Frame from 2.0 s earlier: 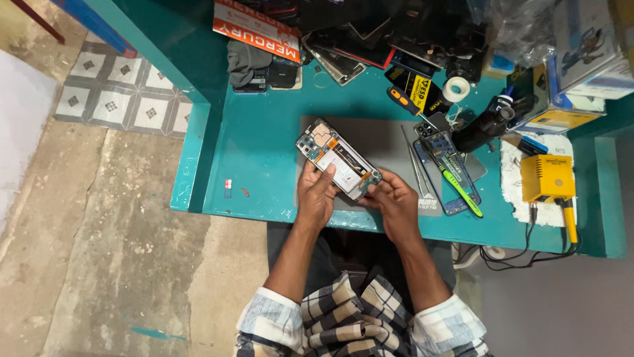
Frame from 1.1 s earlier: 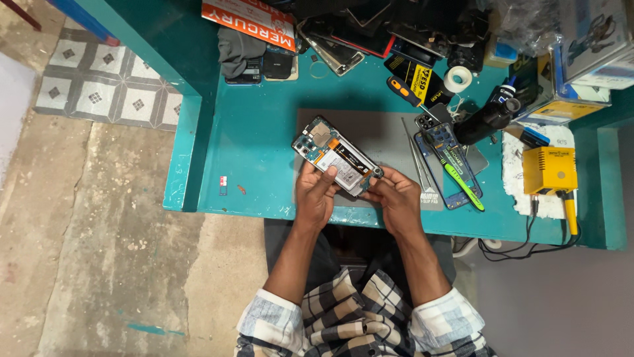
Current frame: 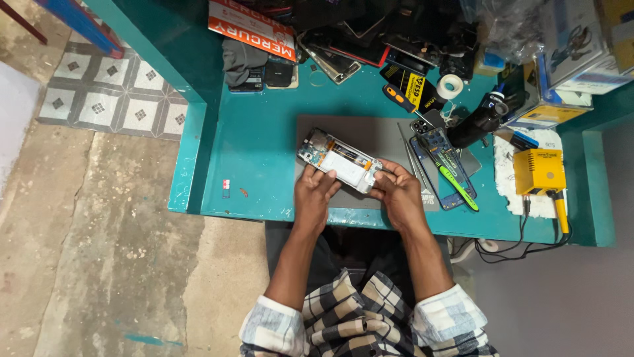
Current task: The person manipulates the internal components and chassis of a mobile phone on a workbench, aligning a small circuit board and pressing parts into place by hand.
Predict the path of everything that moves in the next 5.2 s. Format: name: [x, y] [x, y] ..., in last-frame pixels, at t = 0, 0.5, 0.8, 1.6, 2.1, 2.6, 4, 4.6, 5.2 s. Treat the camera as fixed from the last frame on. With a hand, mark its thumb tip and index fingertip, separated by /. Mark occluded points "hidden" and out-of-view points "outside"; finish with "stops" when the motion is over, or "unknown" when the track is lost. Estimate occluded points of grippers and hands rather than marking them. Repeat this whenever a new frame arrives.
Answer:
opened smartphone with exposed battery: [340, 161] [343, 155] [340, 154] [351, 156] [359, 165] [355, 164] [347, 168] stops
left hand: [334, 173]/[329, 160] [310, 168]/[298, 154] [327, 175]/[297, 131] [325, 174]/[303, 125] [329, 186]/[291, 118] [327, 185]/[308, 139] [333, 191]/[321, 143] stops
right hand: [377, 173]/[376, 162] [378, 154]/[378, 144] [381, 151]/[381, 140] [369, 184]/[385, 138] [380, 194]/[394, 151] [380, 190]/[388, 146] [342, 193]/[340, 159] [340, 194]/[341, 166] [349, 196]/[340, 163]

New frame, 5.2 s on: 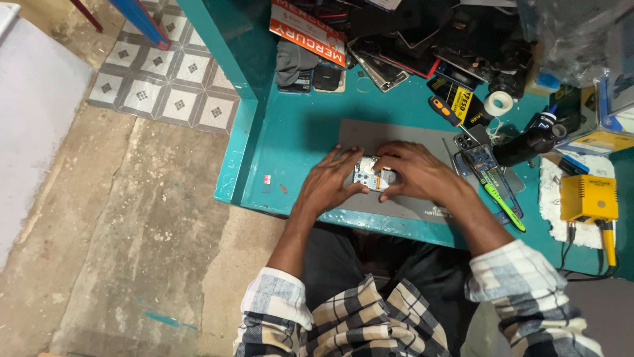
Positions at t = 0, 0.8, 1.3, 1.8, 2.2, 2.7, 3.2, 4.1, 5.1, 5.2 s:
opened smartphone with exposed battery: [382, 176] [380, 172] [381, 172] [381, 171] [394, 168] [391, 173] stops
dark brown bottle: [527, 145] [527, 145] [527, 145] [527, 145] [527, 145] [527, 145] [527, 145] [420, 150] [409, 153] [412, 152]
left hand: [368, 195]/[360, 149] [366, 188]/[366, 159] [365, 186]/[365, 158] [365, 187]/[368, 158] [365, 184]/[366, 157] [362, 186]/[364, 159] [363, 185]/[363, 157] [356, 186]/[377, 184] stops
right hand: [383, 202]/[377, 169] [376, 195]/[377, 174] [377, 195]/[377, 174] [374, 192]/[378, 174] [382, 191]/[382, 184] [408, 182]/[412, 178] [504, 155]/[555, 143] [424, 163]/[412, 143] [407, 163]/[397, 149] [407, 165]/[398, 149]

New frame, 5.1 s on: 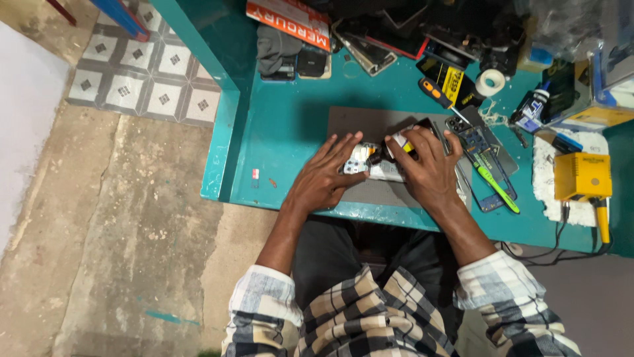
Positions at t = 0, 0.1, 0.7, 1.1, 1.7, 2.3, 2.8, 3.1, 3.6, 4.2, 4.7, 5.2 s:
dark brown bottle: [401, 144] [404, 142] [444, 115] [417, 103] stops
green and black toothbrush: [490, 178] [490, 178] [490, 178] [490, 178] [464, 166] [440, 155] [441, 145] [442, 140] [437, 130] [433, 129] [437, 136] [431, 129]
left hand: [349, 178]/[369, 176] [346, 182]/[369, 178] [352, 181]/[368, 172] [356, 180]/[366, 172] [351, 166]/[358, 151] [357, 186]/[372, 179] stops
right hand: [400, 153]/[389, 140] [400, 155]/[390, 140] [420, 128]/[448, 102] [408, 132]/[439, 90] [451, 159]/[456, 151] [376, 164]/[375, 156] [375, 157]/[378, 152] [376, 159]/[378, 154] [377, 155]/[377, 152] [378, 152]/[379, 150] [377, 152]/[378, 148] [378, 160]/[379, 157]

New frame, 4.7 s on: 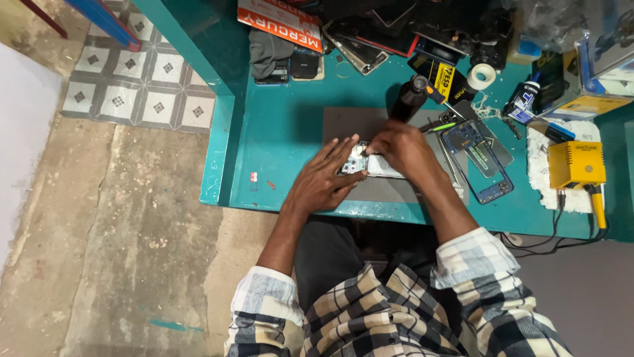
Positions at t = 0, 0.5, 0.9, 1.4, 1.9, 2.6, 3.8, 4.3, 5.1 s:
dark brown bottle: [408, 100] [408, 100] [408, 100] [408, 100] [408, 100] [408, 100] [408, 100] [403, 94] [400, 153]
green and black toothbrush: [428, 130] [421, 124] [426, 126] [422, 122] [420, 121] [426, 129] [504, 160] [467, 139] [467, 139]
left hand: [354, 183]/[366, 177] [354, 185]/[366, 177] [355, 185]/[367, 177] [354, 184]/[367, 177] [355, 184]/[369, 176] [355, 185]/[367, 177] [357, 177]/[359, 163] [363, 175]/[362, 167] [343, 179]/[366, 172]
right hand: [370, 149]/[371, 145] [372, 157]/[372, 154] [373, 146]/[373, 146] [370, 151]/[370, 152] [369, 155]/[369, 156] [370, 153]/[371, 153] [457, 112]/[463, 101] [389, 111]/[414, 75] [404, 167]/[393, 151]

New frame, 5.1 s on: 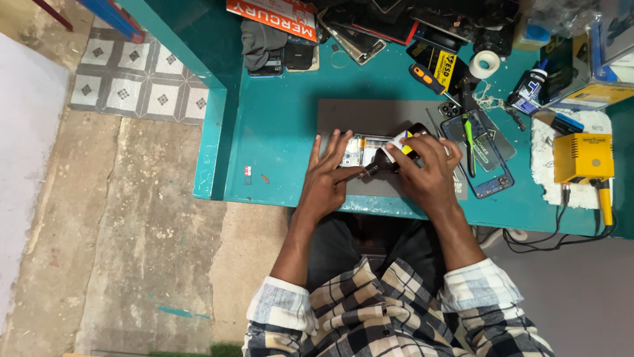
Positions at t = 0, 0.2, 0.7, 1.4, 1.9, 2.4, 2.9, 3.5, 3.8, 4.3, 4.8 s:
dark brown bottle: [397, 149] [396, 150] [396, 150] [399, 151] [411, 97] stops
green and black toothbrush: [469, 134] [469, 134] [469, 134] [469, 134] [469, 134] hidden hidden [438, 179] [442, 170] [442, 181] [441, 169]
left hand: [340, 175]/[363, 169] [337, 177]/[363, 170] [336, 179]/[363, 171] [335, 181]/[362, 169] [348, 174]/[360, 170] [359, 179]/[359, 168] [364, 178]/[359, 168] [361, 171]/[347, 141] [358, 177]/[348, 140] [363, 174]/[348, 141] [360, 174]/[353, 148]
right hand: [403, 163]/[390, 147] [407, 161]/[392, 147] [403, 158]/[390, 149] [406, 166]/[399, 146] [397, 114]/[419, 81] [445, 109]/[459, 99] [425, 165]/[415, 156] [374, 167]/[363, 158] [374, 175]/[362, 167] [377, 162]/[370, 157] [375, 170]/[363, 163]

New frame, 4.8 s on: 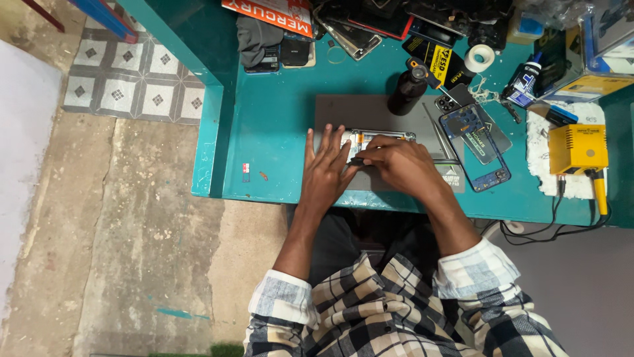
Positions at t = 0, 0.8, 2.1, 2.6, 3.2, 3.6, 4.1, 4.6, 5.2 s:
green and black toothbrush: [437, 161] [418, 156] [428, 182] [430, 175] [438, 174] [447, 177] [435, 174] [432, 177] [442, 181]
left hand: [357, 168]/[349, 142] [353, 170]/[345, 169] [350, 169]/[359, 165] [344, 166]/[359, 161] [351, 157]/[358, 162] [350, 159]/[355, 159] [350, 164]/[355, 160] [340, 166]/[353, 158] [362, 162]/[333, 144]
right hand: [372, 163]/[360, 157] [381, 146]/[379, 134] [367, 167]/[359, 157] [370, 169]/[360, 158] [370, 157]/[380, 159] [376, 148]/[388, 162] [362, 150]/[378, 167] [368, 153]/[380, 166] [374, 148]/[391, 169]

